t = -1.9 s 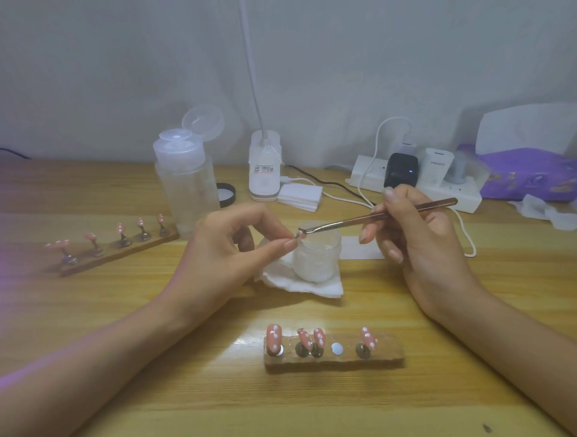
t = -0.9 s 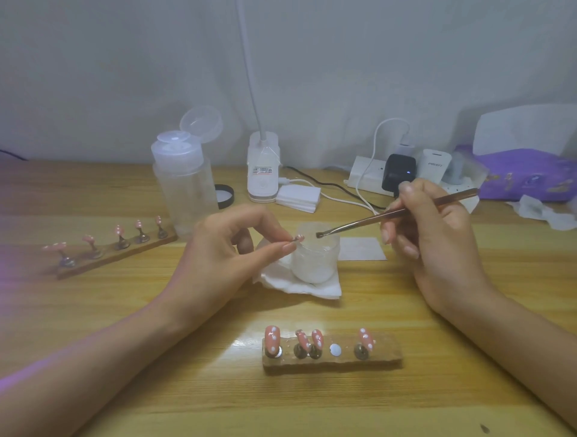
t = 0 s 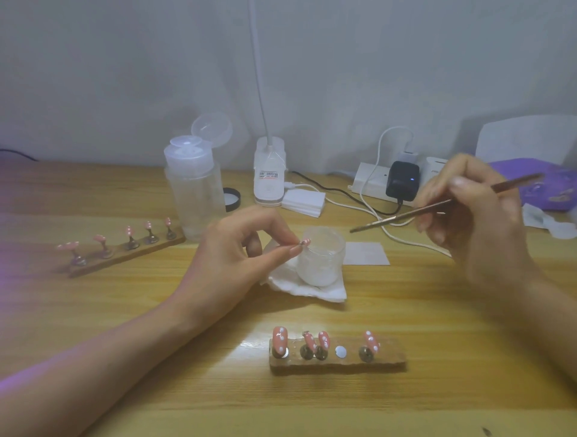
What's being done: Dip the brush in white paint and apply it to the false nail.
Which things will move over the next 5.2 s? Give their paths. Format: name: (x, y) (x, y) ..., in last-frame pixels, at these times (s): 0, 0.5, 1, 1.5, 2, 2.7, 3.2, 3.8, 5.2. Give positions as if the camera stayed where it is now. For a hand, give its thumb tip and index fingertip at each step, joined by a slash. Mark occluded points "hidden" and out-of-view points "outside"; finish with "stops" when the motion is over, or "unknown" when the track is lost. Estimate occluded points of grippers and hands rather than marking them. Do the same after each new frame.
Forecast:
copper-handled nail brush: (446, 204) (379, 221) (380, 223) (381, 222) (384, 219) (380, 221) (382, 218) (384, 220) (388, 223)
right hand: (441, 175)/(441, 197) (386, 200)/(396, 221) (382, 202)/(391, 223) (381, 199)/(395, 222) (382, 196)/(396, 220) (376, 199)/(391, 223) (385, 201)/(396, 222) stops

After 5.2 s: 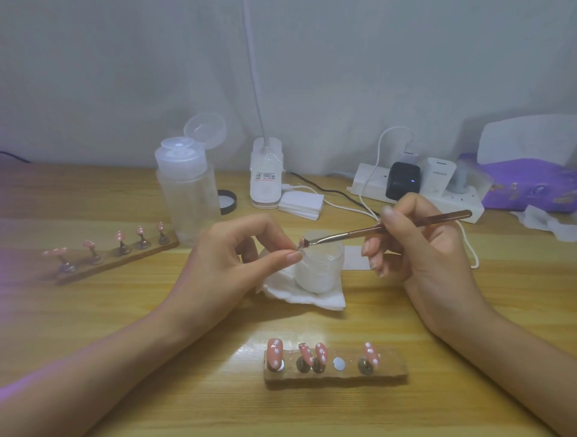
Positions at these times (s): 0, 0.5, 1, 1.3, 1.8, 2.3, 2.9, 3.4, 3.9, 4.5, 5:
copper-handled nail brush: (388, 228) (385, 228) (386, 223) (386, 223) (387, 227) (385, 229) (391, 227) (401, 225) (394, 227) (404, 223) (374, 220)
pink false nail on metal stand: (302, 244) (303, 247) (303, 247) (303, 247) (303, 246) (302, 246) (290, 220) (388, 395) (346, 355) stops
pink false nail on metal stand: (370, 357) (370, 357) (370, 357) (370, 357) (370, 357) (370, 357) (370, 357) (370, 357) (370, 357) (402, 402) (282, 203)
left hand: (303, 255)/(289, 258) (298, 252)/(287, 256) (299, 251)/(287, 254) (298, 251)/(287, 256) (297, 252)/(288, 258) (298, 250)/(288, 258) (285, 224)/(283, 229) (399, 395)/(386, 390) (359, 366)/(358, 363) (389, 357)/(393, 382) (294, 215)/(289, 217)
right hand: (382, 204)/(394, 230) (382, 207)/(393, 232) (390, 205)/(396, 227) (385, 199)/(396, 227) (388, 207)/(398, 228) (380, 206)/(392, 231) (385, 208)/(399, 231) (393, 205)/(406, 227) (389, 206)/(402, 228) (400, 202)/(411, 227) (347, 211)/(361, 230)

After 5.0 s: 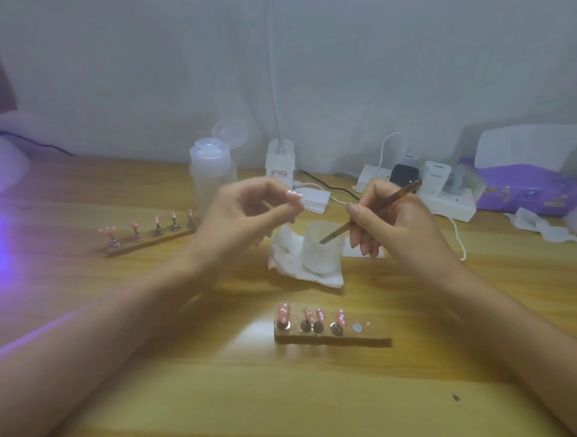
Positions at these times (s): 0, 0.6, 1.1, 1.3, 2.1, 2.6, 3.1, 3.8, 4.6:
copper-handled nail brush: (371, 213) (393, 218) (379, 218) (385, 216) (382, 219) (383, 220) (383, 219) (390, 216) (388, 219)
pink false nail on metal stand: (294, 196) (306, 228) (310, 232) stops
left hand: (303, 205)/(299, 207) (302, 231)/(300, 230) (305, 237)/(296, 240) (306, 238)/(298, 239) (305, 238)/(297, 237) (303, 238)/(297, 239) (309, 239)/(299, 242) stops
right hand: (348, 205)/(360, 221) (390, 200)/(398, 219) (382, 202)/(388, 222) (385, 197)/(392, 219) (379, 198)/(388, 220) (382, 200)/(388, 220) (380, 199)/(390, 221) stops

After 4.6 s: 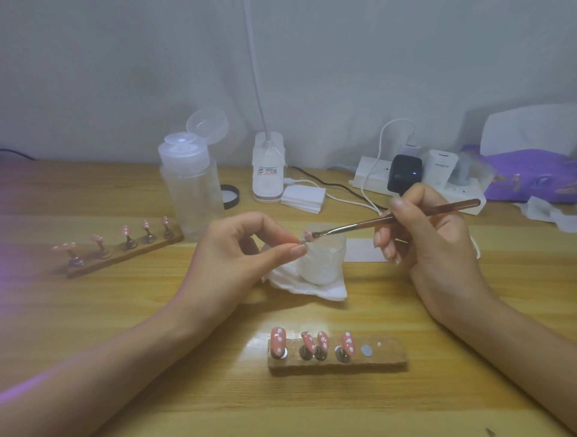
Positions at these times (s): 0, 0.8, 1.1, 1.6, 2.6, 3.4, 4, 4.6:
copper-handled nail brush: (395, 218) (393, 220) (393, 220) (396, 216) (393, 216) (390, 222) (394, 220) (431, 221)
right hand: (388, 195)/(401, 221) (385, 197)/(399, 222) (387, 197)/(400, 224) (391, 192)/(400, 219) (388, 193)/(398, 218) (386, 199)/(397, 224) (388, 199)/(399, 223) (409, 213)/(413, 207)

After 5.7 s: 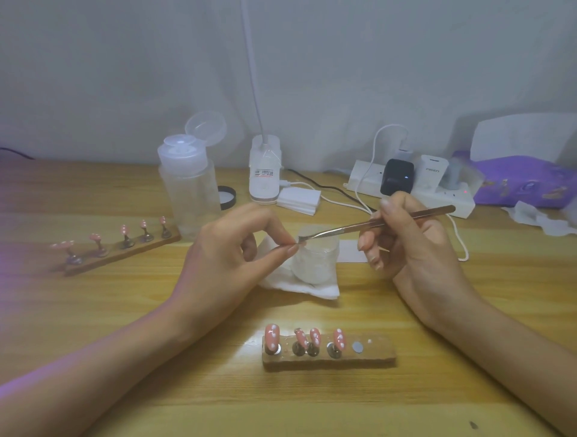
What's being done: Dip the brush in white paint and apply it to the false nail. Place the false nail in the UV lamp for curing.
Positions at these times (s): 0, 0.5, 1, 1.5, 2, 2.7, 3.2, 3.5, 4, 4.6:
copper-handled nail brush: (379, 223) (383, 225) (393, 224) (424, 200) (440, 216) (325, 183) (414, 281) (407, 292) (385, 213) (232, 193)
pink false nail on metal stand: (300, 242) (302, 241) (301, 240) (300, 240) (300, 240) (307, 217) (376, 299) (370, 314) outside outside
left hand: (296, 249)/(286, 251) (295, 247)/(286, 253) (296, 246)/(284, 253) (298, 244)/(284, 254) (296, 244)/(285, 254) (273, 220)/(253, 218) (216, 176)/(244, 222) (216, 183)/(231, 234) (287, 208)/(308, 216) (222, 146)/(238, 182)
right hand: (384, 197)/(383, 223) (385, 200)/(385, 224) (386, 200)/(388, 227) (409, 187)/(409, 195) (417, 210)/(416, 210) (274, 217)/(310, 201) (359, 317)/(396, 299) (356, 339)/(394, 319) (351, 219)/(352, 245) (376, 272)/(378, 147)

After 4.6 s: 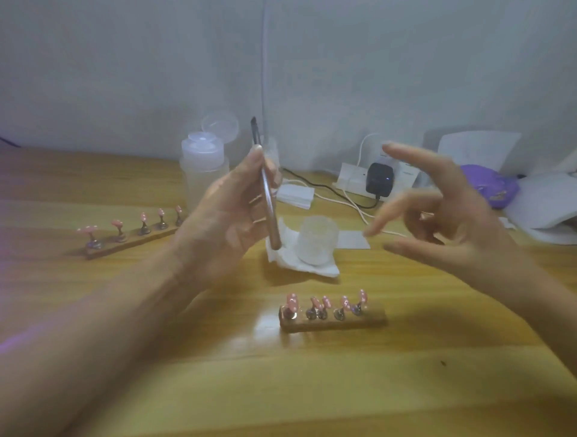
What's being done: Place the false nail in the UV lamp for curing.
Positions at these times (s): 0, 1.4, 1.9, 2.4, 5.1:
copper-handled nail brush: (265, 184) (478, 237) (483, 237) (484, 239) (485, 244)
left hand: (258, 145)/(272, 174) (479, 208)/(482, 232) (484, 214)/(486, 237) (487, 217)/(492, 240) (491, 219)/(490, 247)
right hand: (379, 246)/(381, 152) outside/(559, 235) (562, 239)/(566, 228) outside outside

